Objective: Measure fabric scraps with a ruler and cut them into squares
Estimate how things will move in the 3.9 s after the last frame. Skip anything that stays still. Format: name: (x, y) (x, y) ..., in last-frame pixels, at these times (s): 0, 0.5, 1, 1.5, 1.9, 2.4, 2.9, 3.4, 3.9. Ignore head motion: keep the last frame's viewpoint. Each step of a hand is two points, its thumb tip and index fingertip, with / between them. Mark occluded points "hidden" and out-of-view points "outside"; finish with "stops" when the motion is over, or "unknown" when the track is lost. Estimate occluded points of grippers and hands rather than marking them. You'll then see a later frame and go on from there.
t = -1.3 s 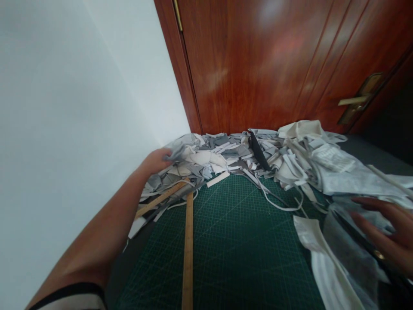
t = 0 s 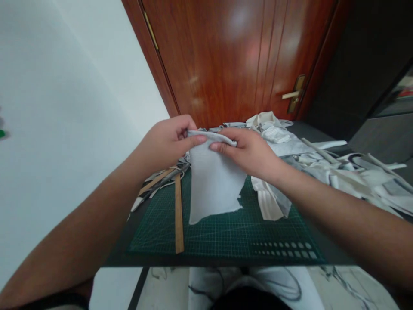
large light gray fabric piece: (214, 178) (231, 205) (235, 241) (233, 253) (231, 245) (308, 307) (243, 263) (230, 243) (243, 207)
left hand: (204, 140)/(196, 141) (213, 166)/(210, 151) (195, 210)/(195, 183) (193, 232)/(205, 199) (204, 233)/(213, 204) (275, 235)/(264, 192) (231, 211)/(221, 195) (184, 201)/(177, 194) (185, 180)/(174, 172)
right hand: (208, 145)/(208, 146) (253, 150)/(239, 141) (326, 199)/(294, 167) (311, 178)/(320, 171) (301, 175)/(304, 164) (271, 247)/(261, 204) (302, 243)/(283, 218) (293, 216)/(291, 210) (297, 175)/(304, 171)

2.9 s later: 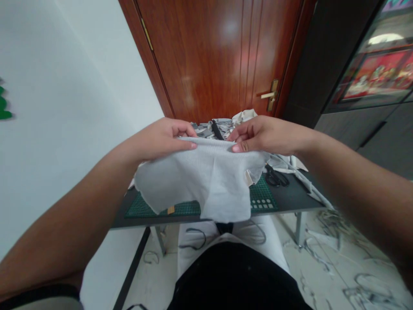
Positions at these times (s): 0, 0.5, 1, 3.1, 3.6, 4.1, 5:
large light gray fabric piece: (205, 177) (202, 178) (216, 166) (208, 158) (222, 193) (209, 193) (192, 196)
wooden ruler: (171, 209) (171, 209) (171, 209) (171, 209) (171, 209) (147, 197) (165, 195)
left hand: (199, 148)/(195, 144) (171, 149)/(167, 148) (174, 147)/(166, 141) (150, 139)/(152, 136) (175, 173)/(169, 169) (160, 177)/(161, 174) (176, 179)/(182, 173)
right hand: (231, 153)/(228, 151) (242, 160)/(244, 160) (251, 141)/(259, 141) unknown

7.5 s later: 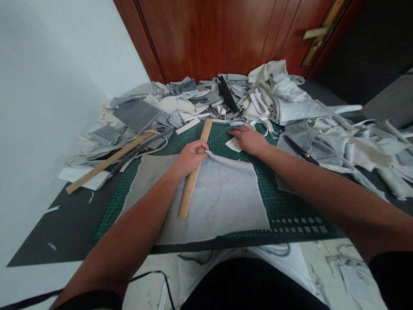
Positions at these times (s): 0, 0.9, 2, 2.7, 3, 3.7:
wooden ruler: (195, 169) (198, 170) (221, 171) (221, 177) stops
white fabric strip: (235, 144) (255, 134) stops
left hand: (206, 155)/(207, 153) (211, 155)/(218, 148) (213, 159)/(220, 146) (218, 161)/(219, 152) (217, 162)/(217, 147) (223, 176)/(217, 148)
right hand: (236, 137)/(229, 134) (229, 150)/(229, 148) (222, 149)/(219, 140) (224, 147)/(218, 144) (221, 152)/(219, 140) (219, 157)/(215, 146)

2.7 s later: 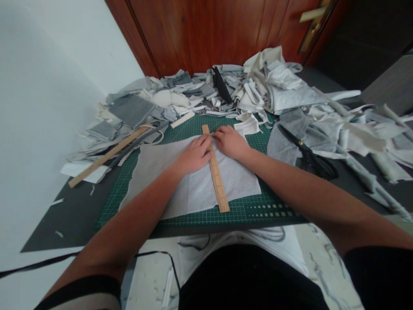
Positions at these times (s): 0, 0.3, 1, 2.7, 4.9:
left hand: (211, 152)/(213, 144) (211, 153)/(211, 138) (217, 166)/(211, 139) (217, 169)/(212, 138) (209, 153)/(212, 139)
right hand: (217, 139)/(212, 136) (215, 144)/(213, 132) (213, 149)/(209, 138) (399, 178)/(388, 170) (188, 195)/(178, 170)

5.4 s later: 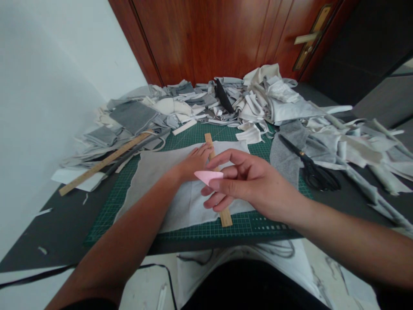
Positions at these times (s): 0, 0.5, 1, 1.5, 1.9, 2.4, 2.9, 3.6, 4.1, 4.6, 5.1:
pink tailor's chalk: (208, 177) (219, 151) (215, 146) (212, 148) (215, 149) (214, 149) (214, 144) (219, 165) (224, 180) (229, 200) (234, 213)
right hand: (211, 186)/(210, 174) (218, 153)/(216, 150) (214, 147)/(213, 146) (215, 151)/(210, 148) (217, 153)/(212, 149) (217, 152)/(210, 147) (215, 146)/(210, 141) (221, 169)/(215, 163) (225, 186)/(219, 180) (233, 209)/(225, 199) (237, 222)/(228, 212)

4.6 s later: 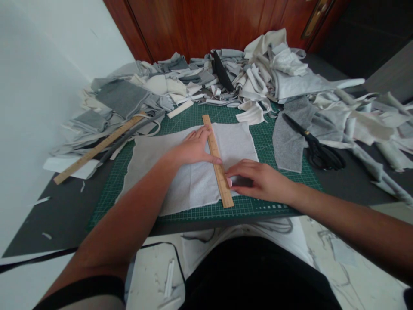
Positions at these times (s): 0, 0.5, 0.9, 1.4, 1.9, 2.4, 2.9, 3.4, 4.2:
pink tailor's chalk: (229, 182) (234, 194) (236, 201) (237, 206) (239, 208) (241, 215) (235, 181) (227, 180) (228, 179)
right hand: (233, 191)/(224, 181) (237, 202)/(227, 193) (240, 210)/(229, 200) (243, 216)/(231, 204) (244, 219)/(232, 207) (246, 224)/(237, 217) (235, 183)/(240, 185) (228, 189)/(221, 180) (230, 185)/(221, 176)

